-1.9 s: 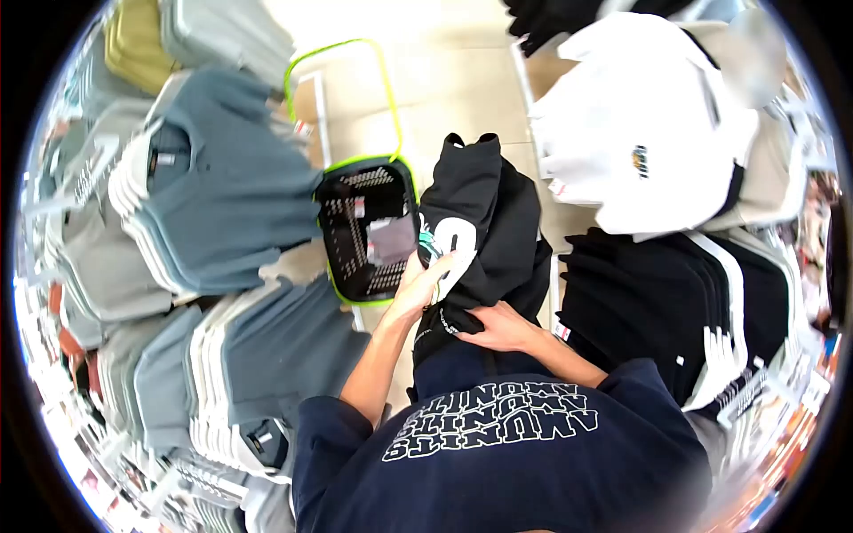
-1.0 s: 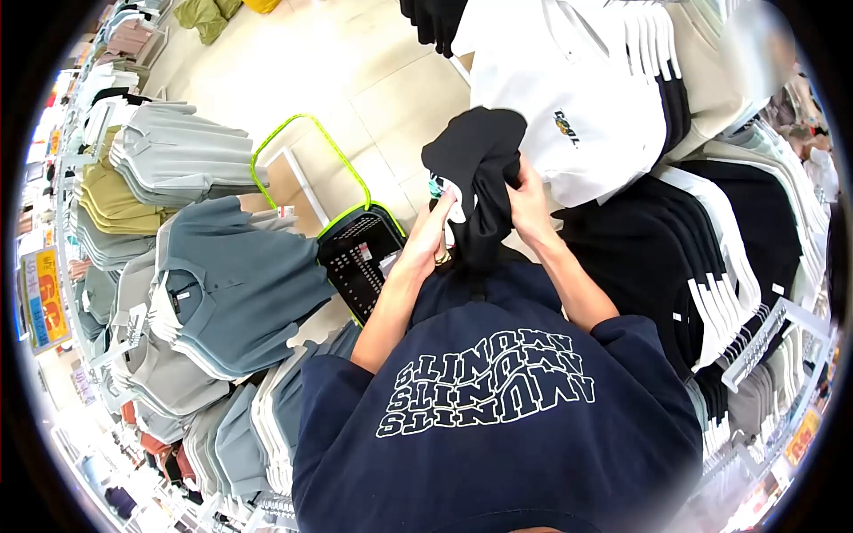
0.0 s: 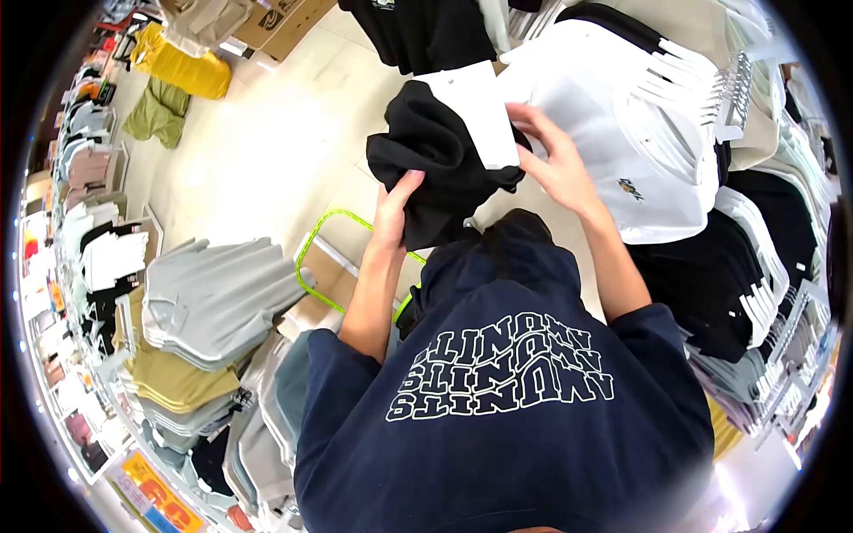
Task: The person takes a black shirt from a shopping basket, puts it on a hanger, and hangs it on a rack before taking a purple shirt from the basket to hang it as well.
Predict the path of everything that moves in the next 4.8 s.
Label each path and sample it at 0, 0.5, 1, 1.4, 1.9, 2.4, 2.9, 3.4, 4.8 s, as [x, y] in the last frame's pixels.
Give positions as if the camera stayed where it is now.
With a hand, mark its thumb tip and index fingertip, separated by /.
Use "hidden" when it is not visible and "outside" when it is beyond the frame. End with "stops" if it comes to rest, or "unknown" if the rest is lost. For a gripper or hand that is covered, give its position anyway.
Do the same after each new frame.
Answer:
black T-shirt with COOL logo: [444, 157] [437, 139] [413, 115] [396, 124] [440, 126] [427, 112] [424, 74] [430, 28] [466, 4]
left hand: [416, 170]/[420, 148] [366, 142]/[377, 145] [316, 138]/[323, 136] [326, 143]/[302, 137] [384, 111]/[386, 92] [324, 95]/[342, 78] [350, 56]/[353, 62] [428, 14]/[434, 21] outside/[452, 3]
right hand: [509, 148]/[503, 109] [502, 70]/[475, 89] [521, 38]/[491, 50] [464, 66]/[480, 84] [475, 81]/[483, 92] [534, 72]/[522, 62] [527, 41]/[508, 35] outside outside/[556, 5]

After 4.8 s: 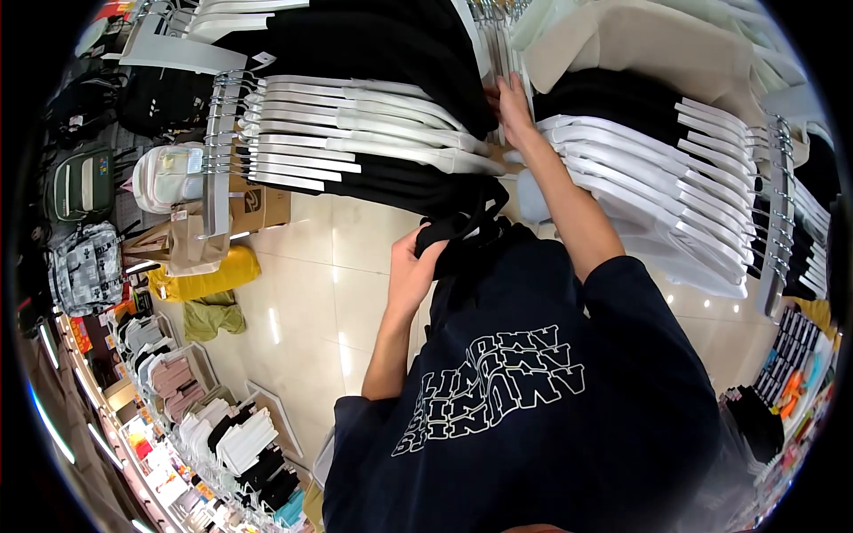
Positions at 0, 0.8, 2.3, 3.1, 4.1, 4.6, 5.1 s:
black T-shirt with COOL logo: [464, 233] [473, 238] [476, 341] [505, 311] [581, 366] [611, 407] [594, 426]
white plastic hanger: [504, 80] [508, 104] [574, 247] [684, 291] [617, 323] [607, 317] [613, 389]
left hand: [447, 236]/[450, 241] [456, 234]/[457, 245] [452, 335]/[450, 322] [453, 289]/[447, 265] [565, 344]/[557, 321] [612, 406]/[615, 373] [610, 423]/[603, 388]
right hand: [498, 78]/[511, 74] [501, 110]/[511, 124] [594, 293]/[578, 291] [726, 358]/[721, 353] [663, 363]/[658, 353] [634, 354]/[628, 346] [660, 373]/[633, 384]

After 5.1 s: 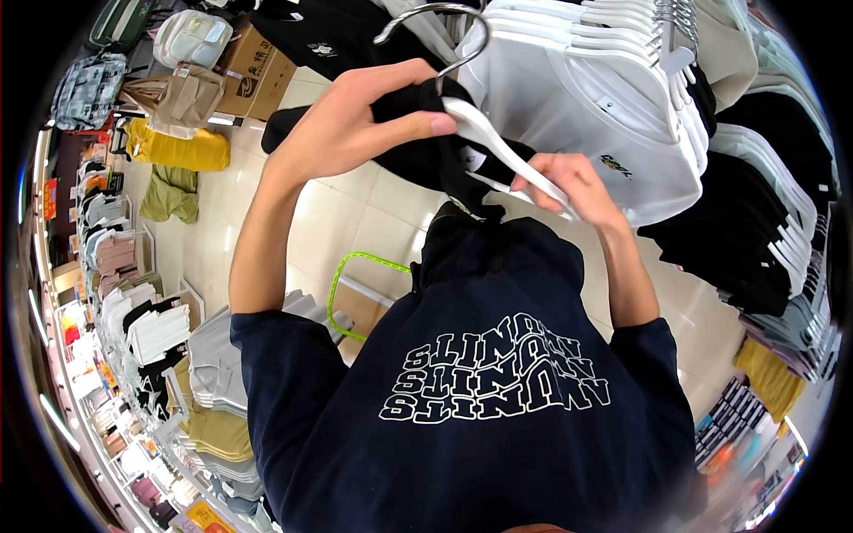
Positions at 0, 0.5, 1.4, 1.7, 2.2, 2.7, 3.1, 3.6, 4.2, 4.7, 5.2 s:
black T-shirt with COOL logo: [424, 153] [399, 153] [482, 166] [522, 174] [549, 182] [554, 195] [562, 208] [548, 204] [563, 208] [559, 208] [480, 158]
white plastic hanger: [460, 117] [351, 91] [489, 138] [544, 138] [592, 157] [579, 169] [589, 180] [583, 174] [623, 170] [478, 47] [402, 18]
left hand: [442, 135]/[437, 85] [318, 96]/[318, 82] [465, 145]/[453, 128] [503, 152]/[490, 135] [479, 164]/[461, 156] [466, 173]/[451, 167] [482, 183]/[463, 173] [463, 177]/[456, 173] [454, 146]/[434, 136] [382, 120]/[382, 110] [340, 101]/[339, 107]
right hand: [546, 157]/[513, 188] [533, 168]/[534, 153] [511, 163]/[521, 148] [567, 160]/[577, 149] [661, 148]/[653, 111] [632, 121]/[635, 135] [639, 130]/[643, 148] [615, 228]/[619, 205] [656, 261]/[661, 259] [611, 326]/[625, 284] [593, 249]/[592, 237]

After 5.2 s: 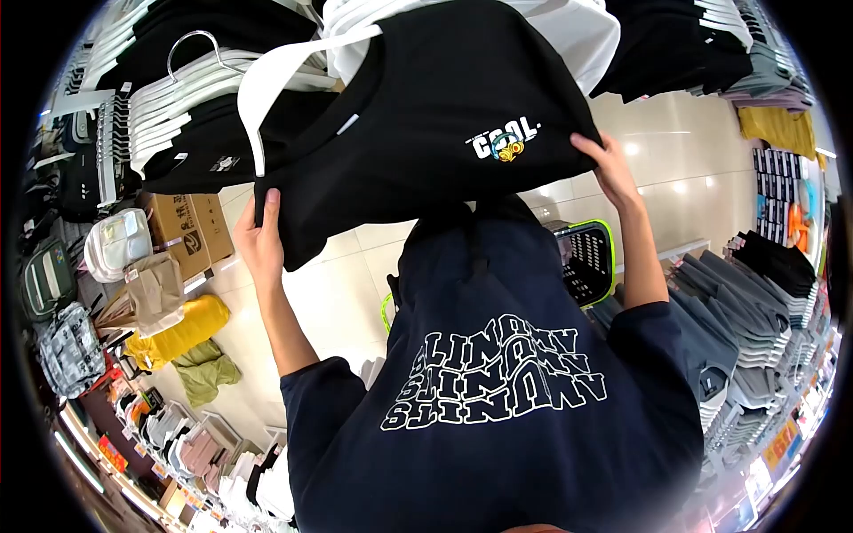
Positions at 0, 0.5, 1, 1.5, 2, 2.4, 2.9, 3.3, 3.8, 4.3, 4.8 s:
black T-shirt with COOL logo: [426, 140] [408, 113] [381, 128] [500, 151] [634, 172] [681, 140] [688, 113] [705, 101] [703, 98] [731, 124] [716, 111]
white plastic hanger: [264, 83] [222, 85] [196, 136] [357, 129] [657, 95] [715, 91] [738, 68] [749, 72] [762, 73] [759, 94] [744, 94]
bunch of white T-shirts on hangers: [560, 33] [560, 33] [560, 33] [560, 33] [560, 33] [560, 33] [560, 33] [560, 33] [560, 33] [560, 33] [551, 10]
left hand: [274, 190]/[276, 196] [250, 193]/[260, 190] [245, 239]/[245, 228] [406, 256]/[401, 262] [571, 200]/[558, 202] [609, 159]/[598, 149] [599, 104]/[581, 104] [643, 84]/[629, 67] [604, 84]/[587, 71] [649, 67]/[643, 45] [601, 13]/outside
right hand: [575, 138]/[566, 129] [598, 89]/[600, 74] [530, 121]/[532, 125] [609, 137]/[596, 119] [695, 123]/[684, 85] [719, 87]/[702, 75] [745, 62]/[726, 50] [750, 68]/[732, 54] [760, 65]/[743, 50] [760, 92]/[751, 97] [748, 97]/[736, 97]

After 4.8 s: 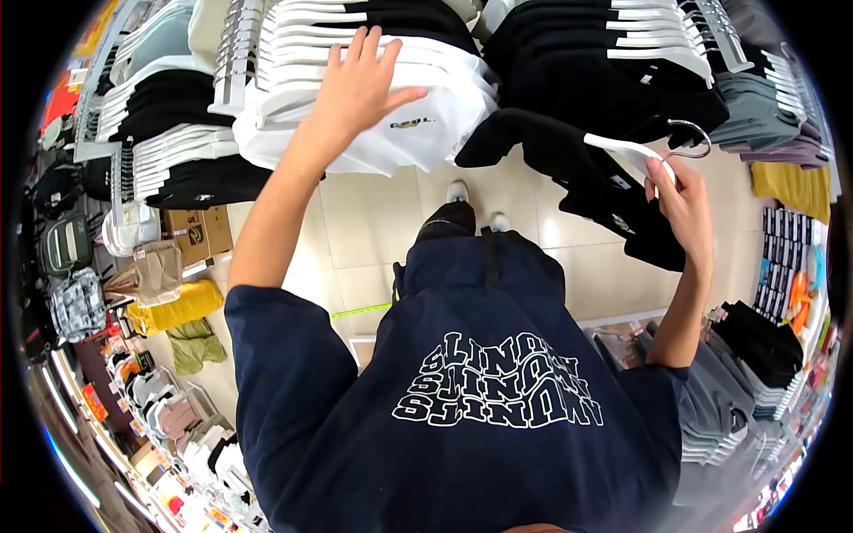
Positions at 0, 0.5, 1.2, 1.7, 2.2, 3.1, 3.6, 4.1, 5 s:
black T-shirt with COOL logo: [593, 184] [530, 137] [397, 58] [329, 64] [370, 72] [383, 48] [411, 38] [411, 38] hidden
white plastic hanger: [640, 155] [558, 100] [342, 19] [270, 47] [278, 46] [278, 46] hidden hidden hidden
bunch of white T-shirts on hangers: [363, 104] [344, 112] [335, 121] [345, 131] [352, 127] [358, 125] [386, 105] stops
left hand: [419, 89]/[395, 38] [384, 132]/[387, 76] [381, 135]/[377, 95] [389, 125]/[386, 90] [382, 133]/[375, 99] [423, 109]/[397, 68] [497, 171]/[489, 158] [498, 252]/[491, 246] [518, 358]/[520, 357]
right hand: [651, 159]/[640, 160] [568, 109]/[566, 105] [359, 25]/[364, 16] [284, 53]/[299, 34] [427, 64]/[428, 52] [412, 40]/[421, 30] [444, 50]/[443, 39] [464, 76]/[451, 71] [478, 350]/[481, 348]

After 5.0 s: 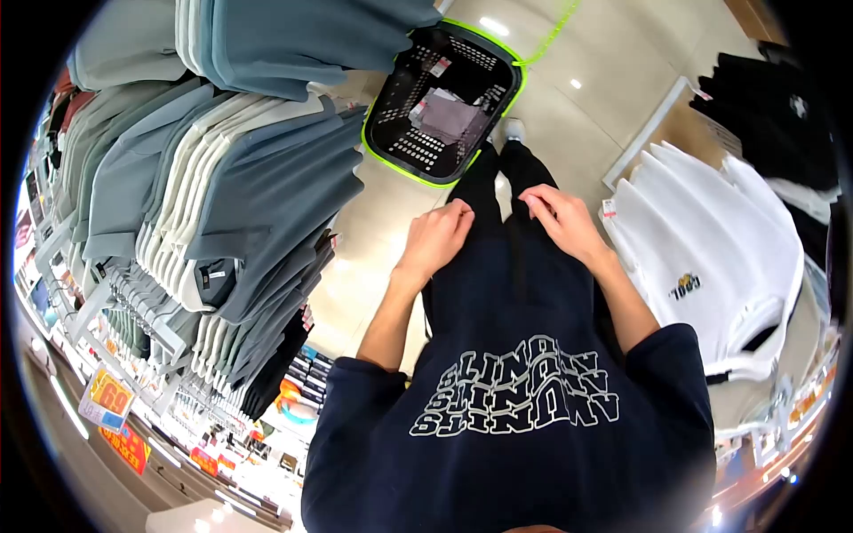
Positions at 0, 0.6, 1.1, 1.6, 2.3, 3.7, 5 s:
black T-shirt with large lettering: [460, 80] [460, 80] [460, 80] [464, 80] [434, 104] [397, 210] [502, 171]
left hand: [470, 215]/[464, 212] [464, 123]/[465, 122] [470, 96]/[469, 97] [469, 92]/[472, 98] [405, 144]/[414, 124] [323, 234]/[341, 207] [475, 200]/[476, 179]
right hand: [535, 200]/[529, 197] [508, 124]/[505, 120] [512, 107]/[510, 101] [513, 120]/[513, 120] [476, 155]/[462, 164] [474, 112]/[468, 117] [571, 173]/[588, 155]

